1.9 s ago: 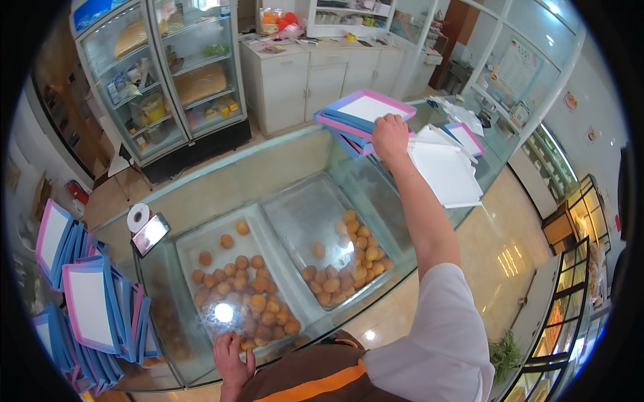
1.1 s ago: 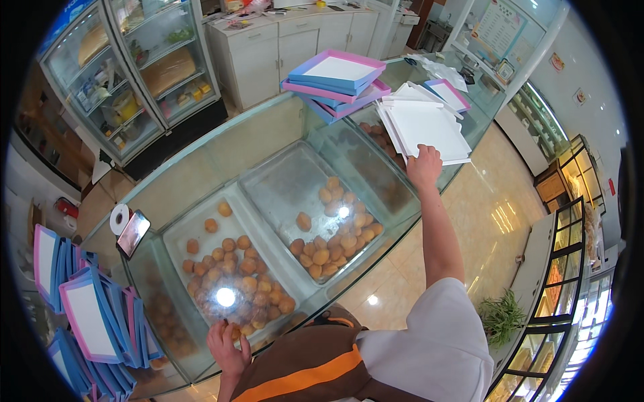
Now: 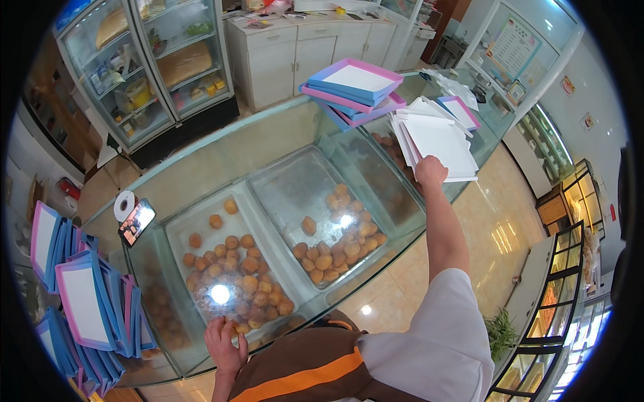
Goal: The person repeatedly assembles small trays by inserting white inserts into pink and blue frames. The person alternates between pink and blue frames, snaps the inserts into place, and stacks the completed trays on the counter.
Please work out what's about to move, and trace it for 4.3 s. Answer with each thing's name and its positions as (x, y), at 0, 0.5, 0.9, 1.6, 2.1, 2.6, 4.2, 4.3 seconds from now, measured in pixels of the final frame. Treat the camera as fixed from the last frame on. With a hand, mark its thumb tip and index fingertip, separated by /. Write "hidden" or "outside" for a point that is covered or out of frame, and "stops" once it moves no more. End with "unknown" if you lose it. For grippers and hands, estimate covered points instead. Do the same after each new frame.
pink and blue foldable paper tray: (439, 146) (469, 127) (434, 161) (364, 170) (235, 265) (115, 369) (200, 350) (201, 351)
left hand: (240, 336)/(231, 323) (240, 335)/(232, 323) (238, 333)/(231, 321) (244, 327)/(229, 315) (149, 283)/(172, 266) (160, 316)/(156, 302) (183, 363)/(164, 325) (183, 361)/(165, 326)
right hand: (424, 160)/(427, 164) (490, 157)/(490, 158) (424, 199)/(428, 192) (426, 234)/(425, 228) (391, 250)/(385, 235) (392, 233)/(406, 204) (325, 266)/(296, 248) (324, 266)/(297, 248)

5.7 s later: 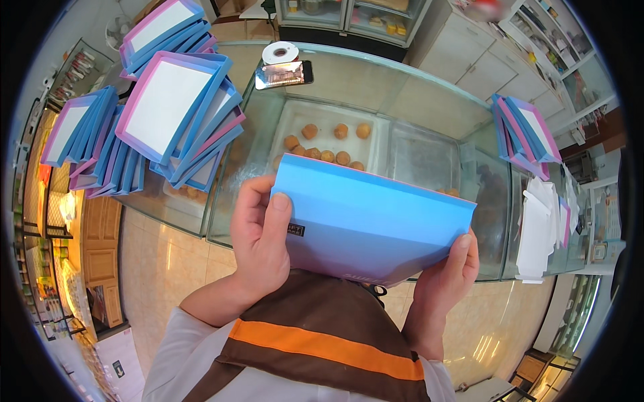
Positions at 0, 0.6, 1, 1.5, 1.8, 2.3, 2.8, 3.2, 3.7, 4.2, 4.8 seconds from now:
pink and blue foldable paper tray: (372, 221) (358, 201) (353, 191) (357, 181) (357, 174) (357, 176) (348, 173) (340, 172) (402, 178) (370, 227) (370, 232)
left hand: (280, 197)/(284, 178) (286, 218)/(288, 222) (299, 239)/(303, 233) (301, 234)/(300, 228) (316, 236)/(315, 232) (299, 227)/(299, 221) (361, 253)/(362, 241) (356, 254)/(351, 245) (314, 199)/(329, 194) (301, 185)/(309, 154) (303, 199)/(293, 204)
right hand: (467, 239)/(452, 216) (425, 275)/(427, 261) (379, 254)/(374, 249) (395, 251)/(378, 232) (347, 242)/(344, 230) (397, 238)/(391, 232) (383, 245)/(378, 238) (369, 252)/(368, 244) (475, 209)/(462, 189) (454, 238)/(438, 214) (455, 237)/(445, 237)

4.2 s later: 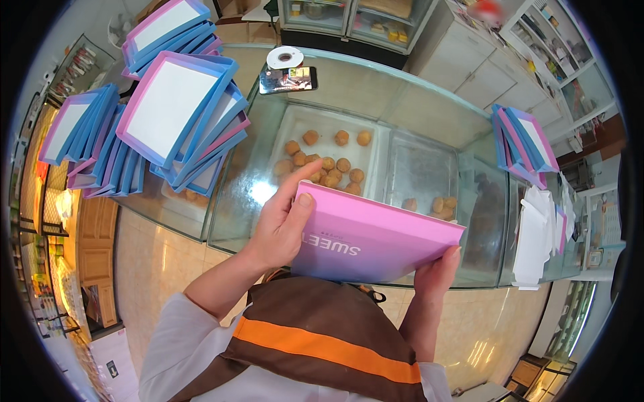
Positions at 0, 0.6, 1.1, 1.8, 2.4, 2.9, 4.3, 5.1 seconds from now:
pink and blue foldable paper tray: (374, 236) (377, 241) (381, 241) (358, 224) (361, 205) (372, 190) (450, 141) (476, 124)
left hand: (309, 194)/(316, 163) (310, 208)/(300, 213) (311, 209)/(311, 204) (297, 257)/(301, 254) (306, 243)/(307, 240) (365, 253)/(369, 242) (318, 228)/(321, 207) (322, 229)/(323, 209)
right hand: (455, 247)/(439, 224) (456, 246)/(446, 246) (453, 252)/(444, 247) (393, 284)/(391, 284) (392, 263)/(378, 240) (390, 259)/(389, 226) (431, 180)/(432, 182) (514, 235)/(526, 241)

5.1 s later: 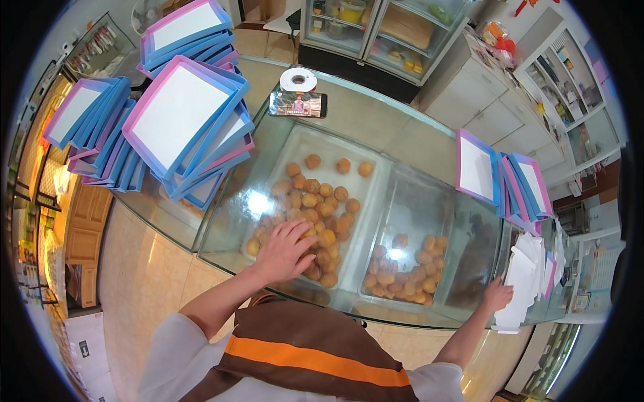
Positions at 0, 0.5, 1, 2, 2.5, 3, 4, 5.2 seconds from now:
pink and blue foldable paper tray: (519, 286) (519, 288) (550, 315) (388, 378) (384, 342) (354, 376) (360, 313) (351, 255)
left hand: (311, 257)/(315, 238) (311, 256)/(315, 237) (311, 255)/(316, 236) (346, 297)/(346, 285) (247, 365)/(88, 285) (239, 324)/(310, 262) (276, 264)/(286, 243) (285, 284)/(289, 286)
right hand: (500, 279)/(511, 286) (500, 300)/(498, 305) (532, 350)/(533, 353) (475, 308)/(502, 297) (493, 366)/(497, 337) (456, 328)/(434, 269) (448, 307)/(433, 302) (387, 306)/(387, 301)

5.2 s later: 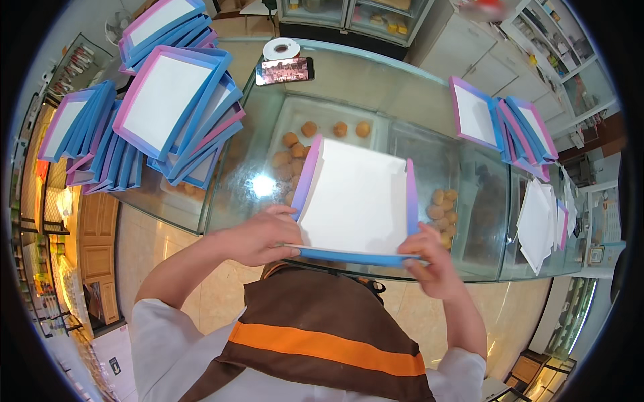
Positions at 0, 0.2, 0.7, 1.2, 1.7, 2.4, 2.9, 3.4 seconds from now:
pink and blue foldable paper tray: (355, 201) (353, 199) (354, 187) (353, 172) (353, 165) (379, 209) (372, 230) (373, 230)
left hand: (294, 249)/(298, 251) (300, 245)/(305, 242) (300, 241)/(298, 237) (358, 248)/(358, 240) (360, 245)/(360, 232) (299, 194)/(322, 179) (304, 199)/(308, 161) (302, 201)/(300, 191)
right hand: (404, 260)/(404, 254) (382, 262)/(378, 256) (397, 250)/(380, 231) (379, 247)/(375, 222) (367, 245)/(370, 232) (446, 228)/(435, 206) (462, 242)/(438, 219) (459, 237)/(448, 239)

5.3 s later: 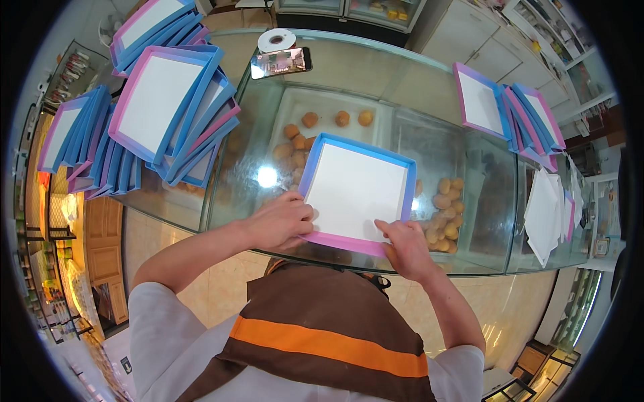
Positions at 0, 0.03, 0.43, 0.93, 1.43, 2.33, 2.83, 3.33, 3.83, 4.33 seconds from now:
pink and blue foldable paper tray: (357, 193) (357, 193) (351, 180) (359, 171) (359, 172) (367, 161) (476, 83) (482, 102) stops
left hand: (304, 235)/(308, 232) (304, 235)/(308, 232) (343, 239)/(348, 231) (373, 239)/(372, 234) (313, 217)/(314, 213) (290, 178)/(286, 167) (301, 218)/(297, 201) stops
right hand: (390, 247)/(378, 228) (392, 247)/(378, 227) (393, 241)/(375, 216) (381, 242)/(385, 225) (377, 240)/(375, 236) (392, 230)/(387, 223) (465, 115)/(466, 113) (509, 169)/(527, 164) (510, 229)/(522, 232) (521, 226)/(522, 229)

